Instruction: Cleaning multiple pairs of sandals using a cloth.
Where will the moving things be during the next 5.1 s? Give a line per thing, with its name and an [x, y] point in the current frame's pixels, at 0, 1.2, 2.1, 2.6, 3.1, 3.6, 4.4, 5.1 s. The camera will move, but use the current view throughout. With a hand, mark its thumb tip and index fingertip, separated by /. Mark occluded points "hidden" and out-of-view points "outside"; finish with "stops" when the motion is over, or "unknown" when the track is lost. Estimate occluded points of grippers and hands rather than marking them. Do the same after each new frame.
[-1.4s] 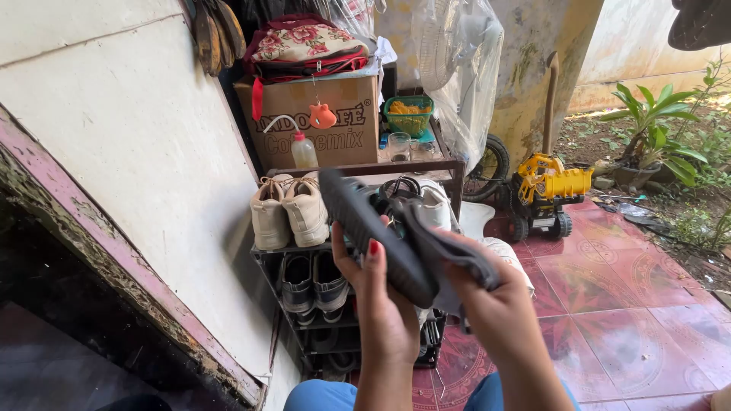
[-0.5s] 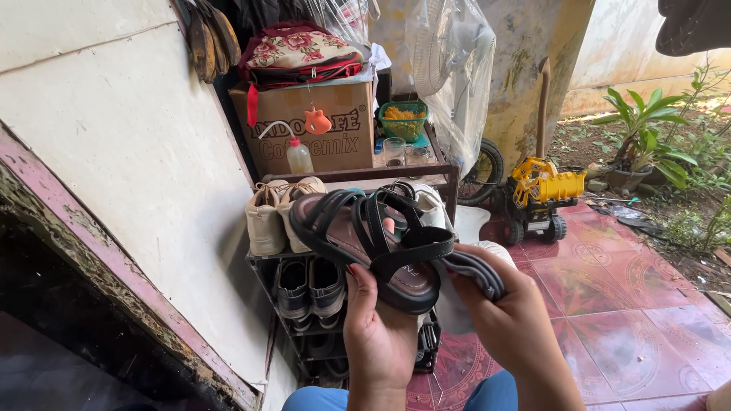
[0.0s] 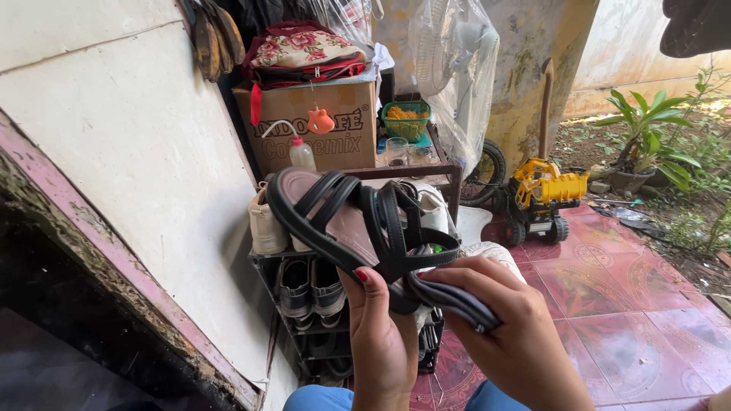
black strappy sandal: [356, 235] [352, 236] [362, 237] [365, 236] [378, 231] [381, 238] [376, 237] [403, 267]
folded grey cloth: [455, 303] [443, 302] [442, 312] [447, 300] [467, 285] [479, 286] [473, 295] [466, 300]
left hand: [361, 267]/[356, 226] [352, 272]/[334, 236] [361, 273]/[340, 234] [365, 272]/[346, 237] [412, 271]/[349, 227] [399, 271]/[383, 236] [382, 267]/[370, 231] [370, 271]/[406, 269]
right hand: [445, 316]/[429, 277] [436, 312]/[426, 278] [433, 328]/[418, 293] [441, 308]/[429, 278] [460, 290]/[452, 260] [479, 293]/[470, 262] [481, 309]/[451, 265] [457, 326]/[450, 298]

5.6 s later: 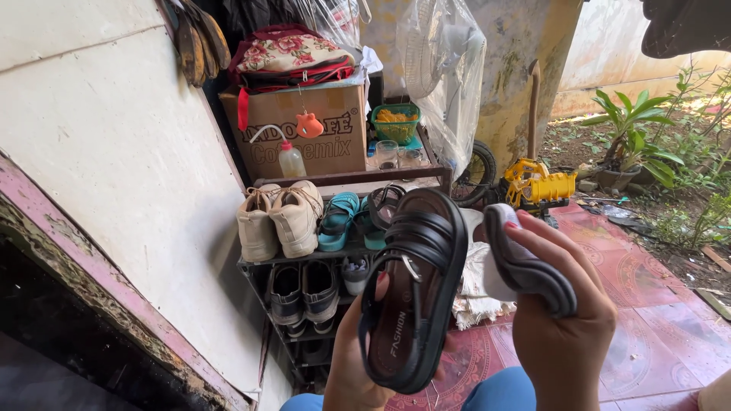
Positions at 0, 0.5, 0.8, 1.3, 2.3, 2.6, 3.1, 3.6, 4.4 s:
black strappy sandal: [413, 288] [397, 279] [435, 306] [445, 296] [409, 280] [419, 282] [379, 274] [390, 276] [425, 279]
folded grey cloth: [523, 265] [470, 297] [517, 267] [525, 270] [487, 326] [485, 302] [458, 341] [468, 328] [496, 295]
left hand: [373, 280]/[431, 289] [357, 281]/[406, 275] [399, 298]/[428, 278] [403, 291]/[432, 273] [373, 283]/[398, 269] [386, 282]/[406, 272] [349, 280]/[372, 268] [360, 278]/[386, 264] [391, 275]/[411, 274]
right hand: [529, 284]/[516, 231] [470, 314]/[449, 259] [511, 273]/[507, 228] [521, 272]/[514, 225] [476, 338]/[454, 295] [480, 310]/[464, 267] [468, 362]/[432, 317] [466, 327]/[446, 284] [488, 298]/[472, 261]

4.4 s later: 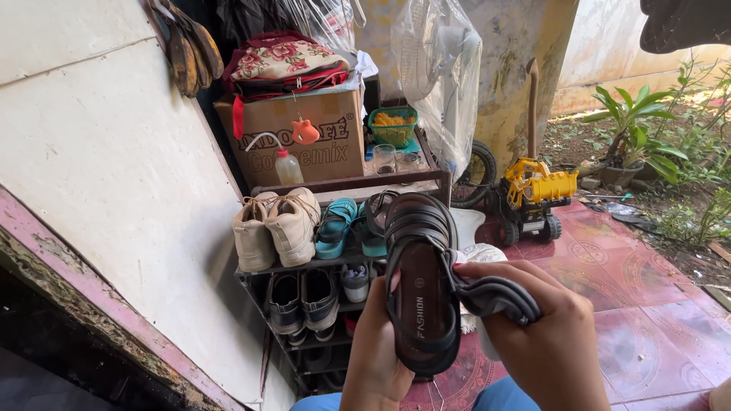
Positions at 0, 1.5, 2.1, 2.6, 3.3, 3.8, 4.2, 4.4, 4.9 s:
black strappy sandal: [423, 283] [325, 261] [344, 262] [336, 267] [265, 287] [379, 270] [401, 270] [384, 272] [359, 269]
folded grey cloth: [493, 299] [482, 304] [443, 335] [435, 341] [491, 311] [473, 315] [496, 318] [498, 327] [492, 324]
left hand: [389, 280]/[409, 279] [308, 288]/[293, 260] [328, 301]/[331, 258] [316, 305]/[338, 265] [282, 308]/[273, 275] [385, 289]/[355, 255] [410, 292]/[378, 252] [389, 292]/[365, 259] [368, 301]/[343, 262]
right hand: [486, 302]/[469, 265] [482, 307]/[465, 278] [445, 345]/[420, 311] [432, 352]/[403, 316] [497, 328]/[474, 291] [467, 324]/[454, 288] [492, 328]/[473, 297] [498, 337]/[467, 306] [498, 337]/[464, 299]

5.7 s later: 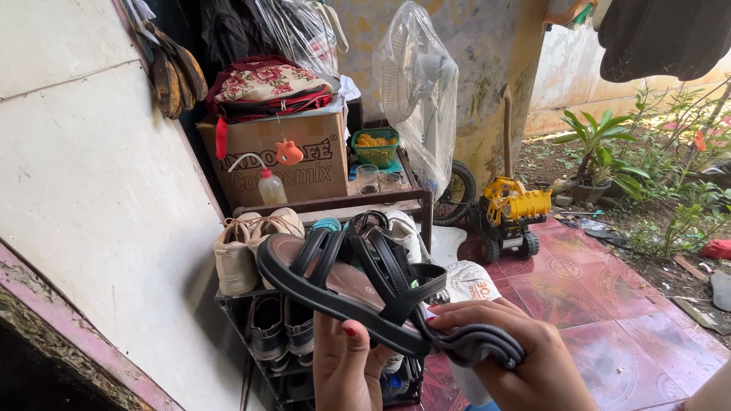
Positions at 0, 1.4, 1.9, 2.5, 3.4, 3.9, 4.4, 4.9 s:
black strappy sandal: [352, 289] [279, 294] [271, 292] [267, 288] [265, 292] [273, 292] [272, 293] [291, 303]
folded grey cloth: [474, 345] [487, 315] [493, 314] [549, 312] [546, 314] [579, 320] [552, 326] [468, 321]
left hand: [355, 314]/[341, 275] [263, 328]/[281, 281] [262, 330]/[271, 288] [254, 327]/[264, 279] [249, 323]/[265, 277] [257, 325]/[274, 275] [261, 322]/[276, 279] [332, 315]/[302, 282]
right hand: [480, 359]/[443, 325] [481, 316]/[470, 285] [482, 311]/[479, 282] [543, 298]/[639, 249] [536, 300]/[591, 244] [512, 303]/[550, 249] [541, 311]/[572, 276] [458, 323]/[460, 289]

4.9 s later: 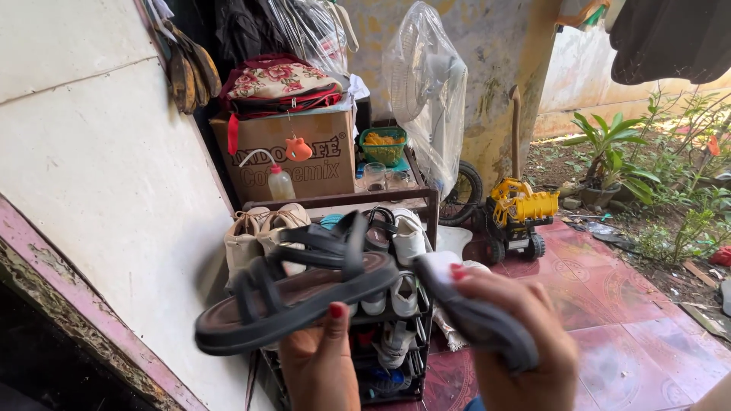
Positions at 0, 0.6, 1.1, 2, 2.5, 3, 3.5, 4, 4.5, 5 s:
black strappy sandal: [299, 291] [306, 289] [320, 281] [332, 286] [339, 291] [343, 289] [331, 295] [315, 296] [325, 290] [341, 292]
folded grey cloth: [474, 312] [461, 303] [474, 314] [423, 344] [429, 368] [439, 354] [435, 357] [439, 375] [441, 366] [441, 317]
left hand: [339, 304]/[309, 271] [346, 305]/[300, 265] [328, 307]/[333, 271] [316, 312]/[317, 275] [316, 318]/[333, 286] [314, 317]/[346, 276] [307, 325]/[330, 279] [281, 321]/[310, 267] [297, 320]/[309, 277] [354, 315]/[313, 293]
right hand: [464, 314]/[467, 280] [461, 307]/[454, 269] [469, 317]/[461, 280] [428, 358]/[403, 316] [421, 376]/[395, 332] [438, 367]/[412, 323] [443, 375]/[408, 333] [440, 388]/[407, 344] [450, 382]/[413, 342] [435, 332]/[420, 291]

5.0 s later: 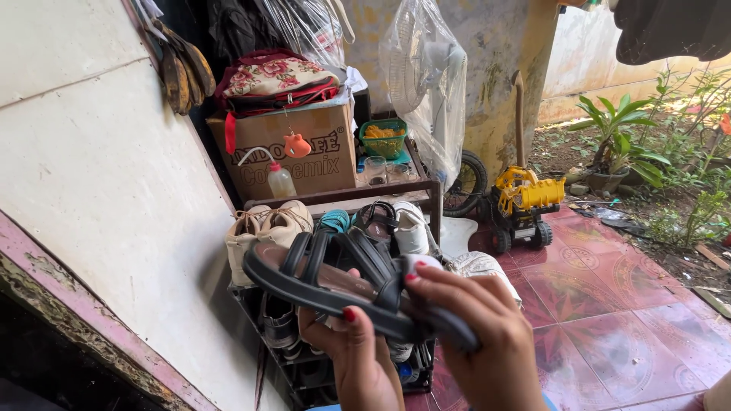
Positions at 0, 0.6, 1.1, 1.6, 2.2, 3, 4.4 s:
black strappy sandal: [337, 288] [330, 289] [350, 291] [366, 277] [377, 274] [376, 274] [396, 274]
folded grey cloth: [436, 311] [445, 304] [461, 304] [432, 331] [437, 338] [432, 342] [436, 316]
left hand: [349, 310]/[309, 290] [327, 308]/[304, 282] [330, 308]/[332, 274] [361, 299]/[343, 270] [378, 298]/[354, 263] [375, 301]/[354, 267] [390, 301]/[381, 268]
right hand: [432, 325]/[414, 285] [450, 320]/[429, 279] [465, 315]/[446, 273] [433, 349]/[419, 324] [433, 359]/[415, 331] [429, 370]/[409, 329] [445, 339]/[421, 295]

